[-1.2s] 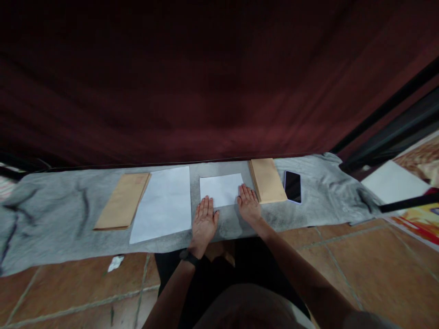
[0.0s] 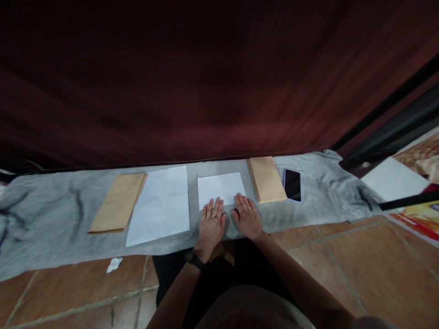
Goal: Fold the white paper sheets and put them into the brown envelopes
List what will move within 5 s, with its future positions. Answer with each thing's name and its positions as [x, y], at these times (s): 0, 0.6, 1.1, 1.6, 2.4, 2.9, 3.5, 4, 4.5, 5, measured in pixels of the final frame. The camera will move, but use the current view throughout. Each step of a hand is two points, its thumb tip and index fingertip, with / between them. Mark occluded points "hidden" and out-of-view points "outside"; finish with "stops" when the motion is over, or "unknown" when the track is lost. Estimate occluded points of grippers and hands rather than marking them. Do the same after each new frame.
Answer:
folded white paper sheet: [221, 190] [221, 190] [221, 190] [221, 190] [221, 187] [222, 192] [217, 201] [220, 203] stops
left hand: [223, 216]/[223, 202] [223, 202]/[220, 189] [219, 195]/[216, 184] [213, 191]/[211, 180] [228, 209]/[223, 194] [219, 202]/[222, 206] [223, 214]/[227, 211] [229, 227]/[231, 226] [212, 227]/[221, 215] [223, 222]/[224, 211]
right hand: [235, 211]/[236, 197] [234, 212]/[236, 197] [234, 207]/[234, 195] [229, 189]/[230, 179] [239, 191]/[238, 193] [233, 196]/[226, 190] [236, 209]/[232, 198] [234, 213]/[231, 203] [230, 212]/[227, 203] [226, 210]/[224, 200]

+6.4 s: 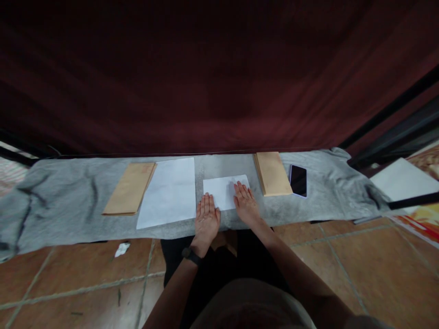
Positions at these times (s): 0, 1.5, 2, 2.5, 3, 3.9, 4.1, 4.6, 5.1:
left hand: [217, 210]/[212, 196] [224, 200]/[222, 187] [224, 198]/[221, 186] [228, 194]/[226, 182] [225, 192]/[224, 180] [220, 200]/[214, 188] [218, 207]/[212, 194] [218, 212]/[212, 199] [226, 224]/[226, 204]
right hand: [237, 198]/[235, 186] [233, 199]/[230, 189] [238, 199]/[236, 189] [234, 193]/[232, 184] [230, 190]/[229, 180] [244, 197]/[247, 185] [248, 202]/[249, 191] [247, 198]/[249, 199] [243, 203]/[237, 202]

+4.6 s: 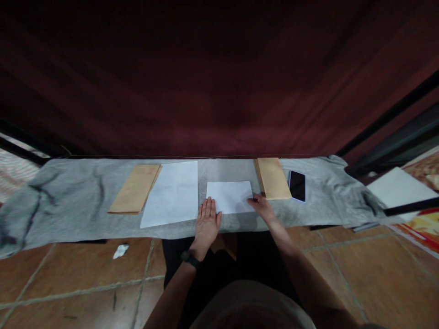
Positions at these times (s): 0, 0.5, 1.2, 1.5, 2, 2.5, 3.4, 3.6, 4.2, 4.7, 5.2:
left hand: [219, 214]/[214, 201] [227, 225]/[227, 206] [215, 208]/[209, 198] [215, 204]/[216, 201] [218, 216]/[227, 206] [223, 210]/[222, 197] [219, 208]/[214, 195] [219, 208]/[214, 196] [219, 210]/[213, 197] [224, 215]/[220, 200] [224, 221]/[216, 204]
right hand: [248, 201]/[249, 202] [244, 205]/[238, 204] [231, 215]/[224, 206] [234, 210]/[229, 199] [236, 205]/[231, 196] [224, 207]/[219, 196] [238, 201]/[237, 190] [235, 202]/[233, 191] [234, 205]/[232, 193] [237, 204]/[235, 193] [242, 202]/[241, 193]

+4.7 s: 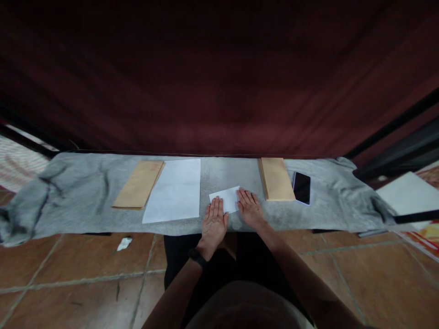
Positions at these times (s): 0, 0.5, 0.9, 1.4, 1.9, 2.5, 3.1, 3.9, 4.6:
left hand: [225, 214]/[222, 199] [225, 220]/[218, 202] [226, 220]/[219, 203] [236, 220]/[230, 202] [230, 215]/[225, 201] [231, 208]/[228, 194] [228, 208]/[227, 194] stops
right hand: [239, 204]/[238, 192] [244, 202]/[243, 192] [241, 198]/[243, 194] [244, 200]/[243, 202] [244, 200]/[243, 202] [244, 200]/[243, 194] [238, 204]/[237, 193] stops

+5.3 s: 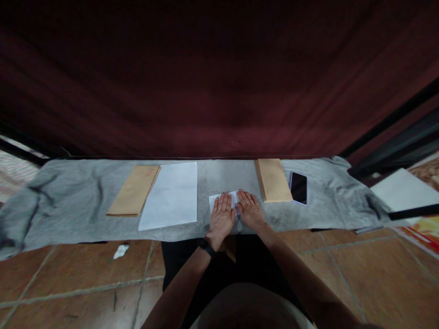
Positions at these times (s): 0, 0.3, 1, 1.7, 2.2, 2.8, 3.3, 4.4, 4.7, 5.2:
folded white paper sheet: [226, 204] [226, 204] [226, 205] [228, 193] [230, 203] stops
left hand: [233, 210]/[230, 197] [229, 212]/[226, 198] [227, 213]/[223, 199] [218, 205]/[225, 193] [225, 214]/[227, 201] [226, 208]/[220, 195] [221, 210]/[215, 197] [227, 210]/[224, 196] [226, 209]/[222, 195] [220, 212]/[215, 198]
right hand: [239, 205]/[238, 194] [240, 205]/[238, 194] [233, 195]/[229, 192] [239, 195]/[235, 197] [233, 209]/[228, 199] [238, 206]/[238, 194] [247, 205]/[246, 194] [239, 208]/[240, 196] [239, 208]/[240, 195] [244, 208]/[244, 196]

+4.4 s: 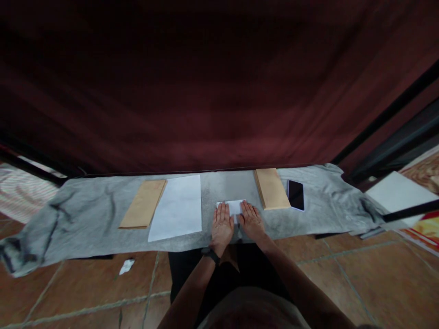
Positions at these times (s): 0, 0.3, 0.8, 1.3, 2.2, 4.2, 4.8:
brown envelope: [143, 203] [143, 203] [143, 203] [143, 203] [143, 203] hidden [207, 219]
left hand: [230, 218]/[227, 205] [229, 217]/[225, 204] [223, 220]/[218, 208] [223, 220]/[218, 208] [227, 218]/[224, 204] unknown
right hand: [241, 216]/[241, 204] [241, 216]/[242, 204] [246, 216]/[245, 204] [229, 216]/[226, 207] [236, 215]/[236, 202] [232, 221]/[229, 210] [223, 232]/[219, 228]

